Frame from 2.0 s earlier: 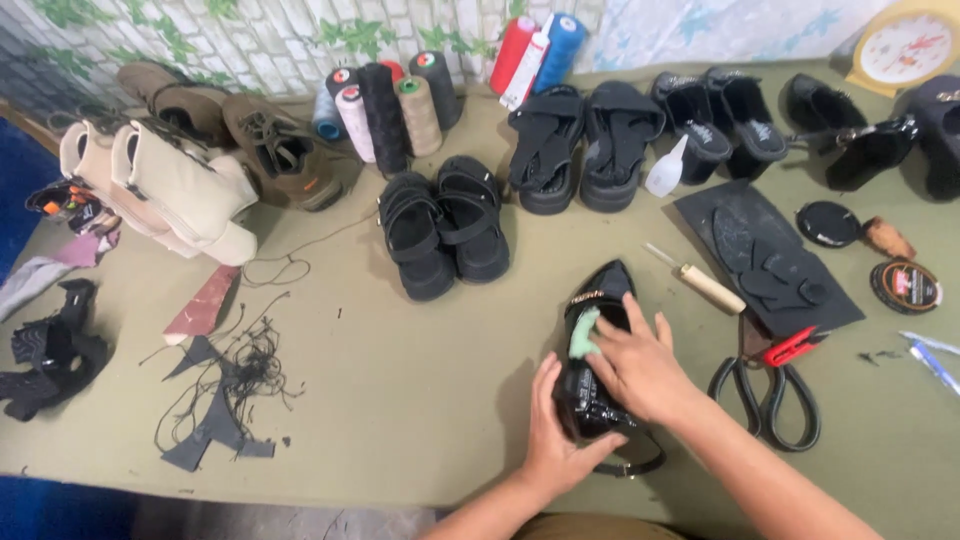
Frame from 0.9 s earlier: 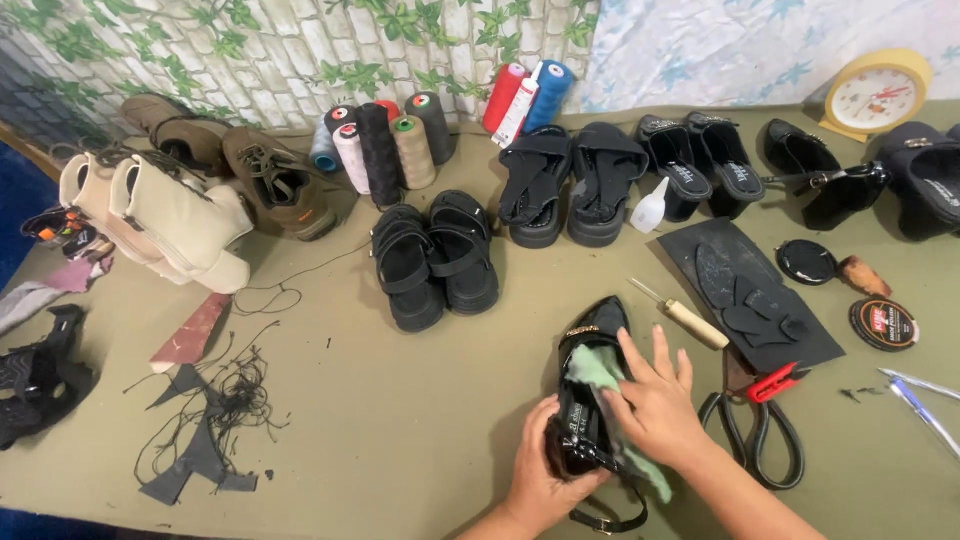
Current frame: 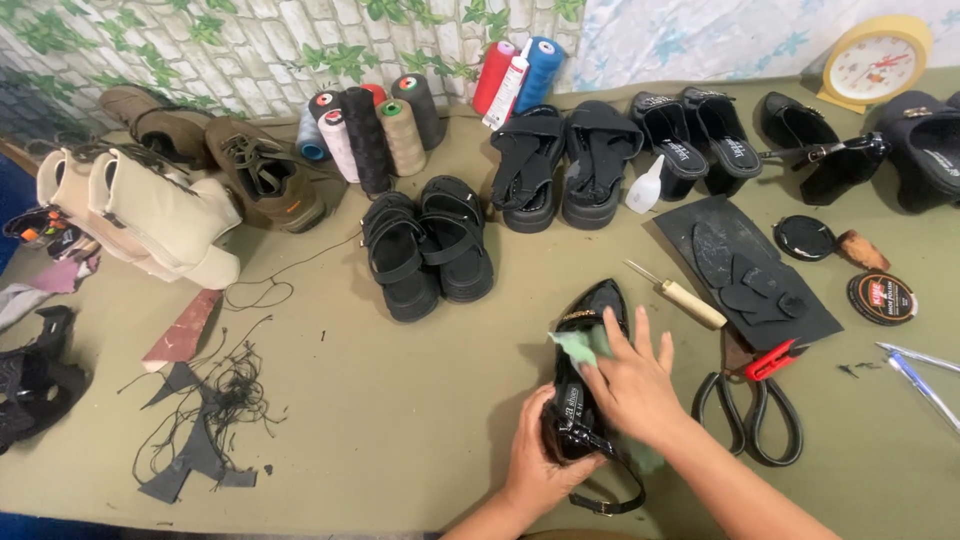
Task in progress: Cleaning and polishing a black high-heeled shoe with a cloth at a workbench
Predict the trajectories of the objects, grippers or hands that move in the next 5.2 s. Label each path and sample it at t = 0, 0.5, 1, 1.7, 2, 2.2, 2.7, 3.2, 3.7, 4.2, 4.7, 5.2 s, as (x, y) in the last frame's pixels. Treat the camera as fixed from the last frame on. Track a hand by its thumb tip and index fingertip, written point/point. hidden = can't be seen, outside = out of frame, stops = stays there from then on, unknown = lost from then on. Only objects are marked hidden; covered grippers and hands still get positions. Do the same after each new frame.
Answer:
glossy black high-heeled shoe with ankle strap: (578, 387) (577, 386) (575, 387) (579, 380) (574, 372) (578, 375) (592, 389) (592, 389) (597, 387) (594, 405) (595, 414) (603, 402)
green and grey cloth: (583, 349) (580, 336) (583, 339) (622, 411) (702, 396) (709, 348) (588, 354) (600, 306) (605, 306) (593, 336) (588, 382) (624, 354)
left hand: (603, 458)/(551, 389) (602, 455)/(553, 387) (602, 458)/(552, 389) (594, 457)/(550, 389) (553, 428)/(552, 395) (519, 421)/(550, 392) (553, 409)/(564, 416) (552, 419)/(566, 423) (557, 421)/(567, 420) (562, 420)/(573, 419) (564, 427)/(572, 425) (561, 422)/(579, 404)
right hand: (584, 365)/(600, 394) (580, 346)/(598, 364) (586, 352)/(595, 356) (632, 436)/(616, 436) (719, 385)/(709, 379) (723, 333)/(711, 325) (584, 389)/(565, 368) (599, 334)/(589, 321) (615, 313)/(599, 310) (582, 384)/(583, 376) (582, 384)/(594, 388) (577, 380)/(592, 386)

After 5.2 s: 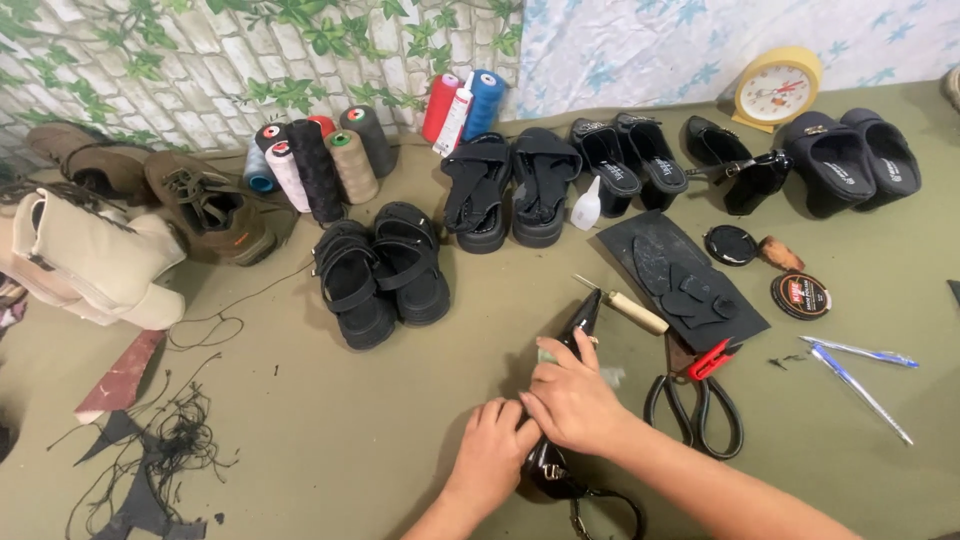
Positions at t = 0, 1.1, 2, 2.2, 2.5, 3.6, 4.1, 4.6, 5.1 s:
glossy black high-heeled shoe with ankle strap: (555, 413) (546, 403) (538, 403) (542, 398) (544, 406) (546, 405) (540, 398) (544, 387) (540, 399)
green and grey cloth: (570, 364) (564, 375) (553, 367) (555, 335) (546, 366) (555, 352) (546, 344) (534, 413) (569, 372)
left hand: (517, 437)/(532, 417) (533, 422)/(510, 399) (548, 472)/(524, 434) stops
right hand: (527, 393)/(543, 398) (565, 372)/(558, 367) (559, 397)/(538, 376) (560, 338)/(555, 334) (558, 386)/(554, 379) (567, 359)/(565, 352) (558, 350)/(559, 349) (556, 428)/(546, 416) (579, 384)/(580, 384)

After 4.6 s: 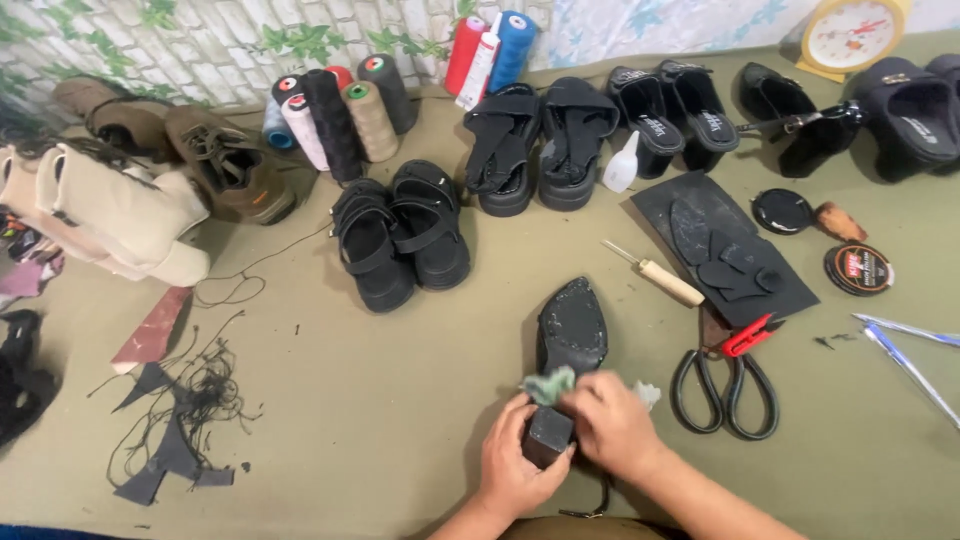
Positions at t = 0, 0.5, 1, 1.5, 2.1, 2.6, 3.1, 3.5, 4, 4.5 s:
glossy black high-heeled shoe with ankle strap: (567, 360) (562, 373) (561, 365) (577, 375) (580, 403) (574, 424) (571, 425) (561, 432) (559, 441) (497, 413)
green and grey cloth: (555, 387) (594, 346) (596, 321) (588, 416) (641, 438) (594, 466) (594, 466) (594, 466) (594, 466) (598, 412)
left hand: (569, 449)/(536, 410) (569, 451)/(540, 412) (569, 449)/(540, 409) (566, 314)/(541, 304) (581, 363)/(577, 324) (559, 396)/(562, 345) (551, 384)/(556, 343) (552, 385)/(556, 366) (544, 391)/(555, 383) (459, 332)/(469, 338)
right hand: (578, 402)/(567, 390) (604, 359)/(605, 358) (599, 312)/(598, 318) (599, 425)/(593, 419) (644, 401)/(642, 395) (595, 393)/(606, 328) (585, 396)/(603, 333) (576, 403)/(591, 336) (572, 414)/(583, 346) (587, 427)/(586, 379)

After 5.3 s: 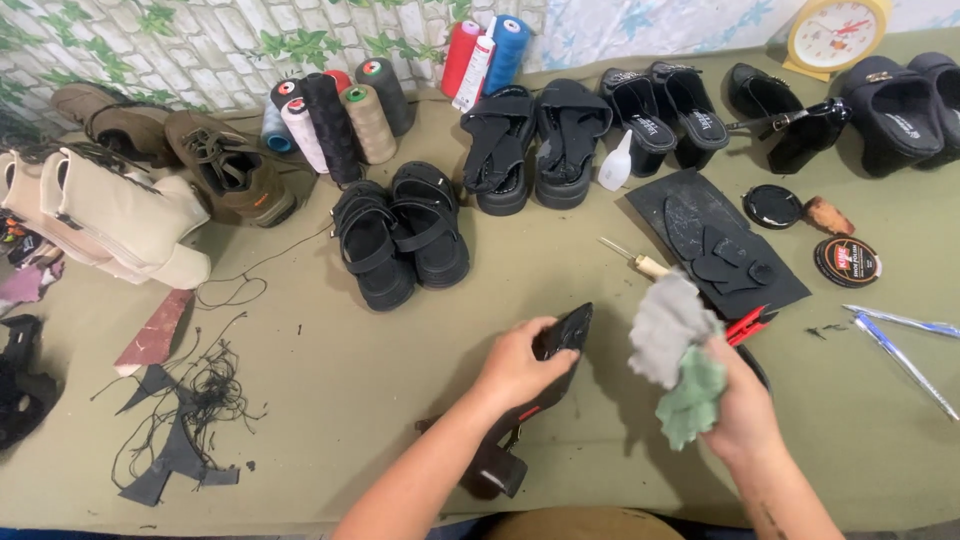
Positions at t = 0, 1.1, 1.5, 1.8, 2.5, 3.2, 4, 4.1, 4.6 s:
glossy black high-heeled shoe with ankle strap: (525, 402) (546, 389) stops
green and grey cloth: (678, 357) (561, 316) (569, 298) (573, 274) (574, 280) (564, 280) (564, 299) (564, 276) (563, 287)
left hand: (570, 353)/(558, 324) (561, 337)/(561, 336) (552, 339)/(558, 334) stops
right hand: (711, 336)/(691, 319) (573, 329)/(567, 325) (562, 332)/(554, 314) (572, 293)/(564, 288) (577, 296)/(574, 282) (566, 304)/(558, 296) (570, 321)/(560, 311) (572, 297)/(565, 288) (570, 309)/(561, 302)

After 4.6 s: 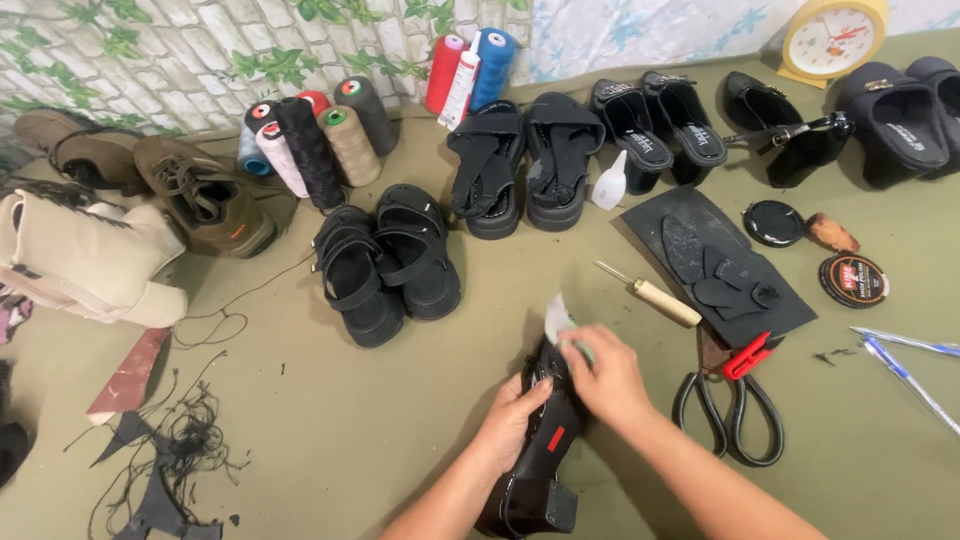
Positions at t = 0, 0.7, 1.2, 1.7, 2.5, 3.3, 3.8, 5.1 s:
glossy black high-heeled shoe with ankle strap: (545, 432) (547, 432) (547, 432) (545, 434) (543, 434) (547, 466) (557, 474) (580, 515)
green and grey cloth: (562, 326) (562, 301) (572, 303) (562, 311) (612, 355) (611, 383) stops
left hand: (550, 382)/(557, 370) (550, 382)/(556, 373) (556, 377)/(553, 376) (556, 377)/(553, 377) (543, 395)/(545, 382) (574, 493)/(561, 477) (579, 511)/(564, 490) outside/(563, 489)
right hand: (570, 347)/(560, 339) (568, 317)/(560, 313) (570, 319)/(568, 316) (568, 325)/(566, 324) (609, 356)/(608, 345) (601, 430)/(591, 415) (620, 427)/(608, 424) (684, 417)/(678, 419)

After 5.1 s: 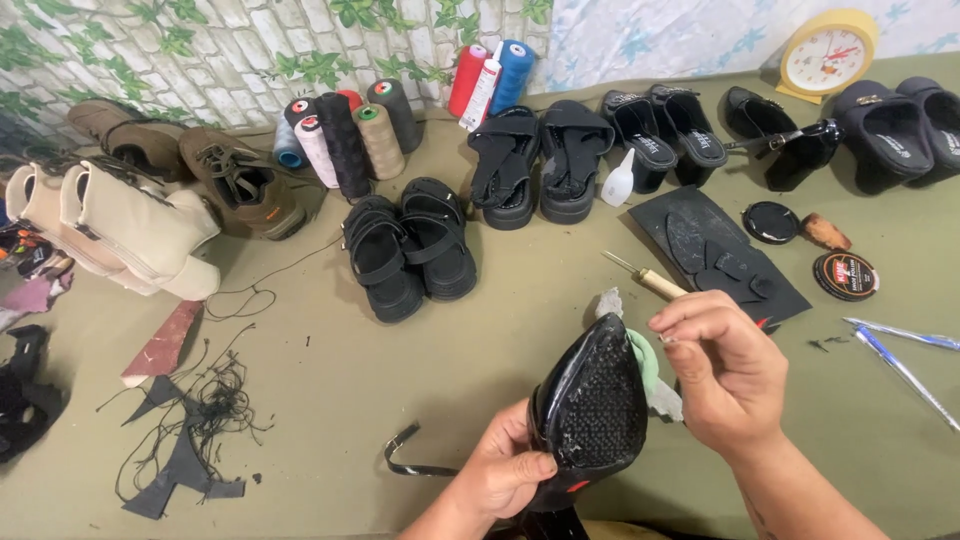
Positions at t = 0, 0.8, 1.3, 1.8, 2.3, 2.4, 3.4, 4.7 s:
glossy black high-heeled shoe with ankle strap: (585, 438) (535, 407) (538, 397) (556, 408) stops
green and grey cloth: (645, 363) (645, 363) (623, 341) (557, 296) (562, 322) (560, 307) (579, 344) (571, 341)
left hand: (554, 463)/(570, 419) (533, 363)/(541, 350) (538, 349)/(542, 344) (558, 356)/(565, 351) (555, 358)/(562, 354) stops
right hand: (677, 338)/(673, 345) (619, 332)/(641, 268) (615, 367)/(623, 326) (568, 320)/(558, 309) (574, 357)/(568, 356) (575, 337)/(569, 338) (583, 378)/(581, 375) (580, 371)/(576, 373)

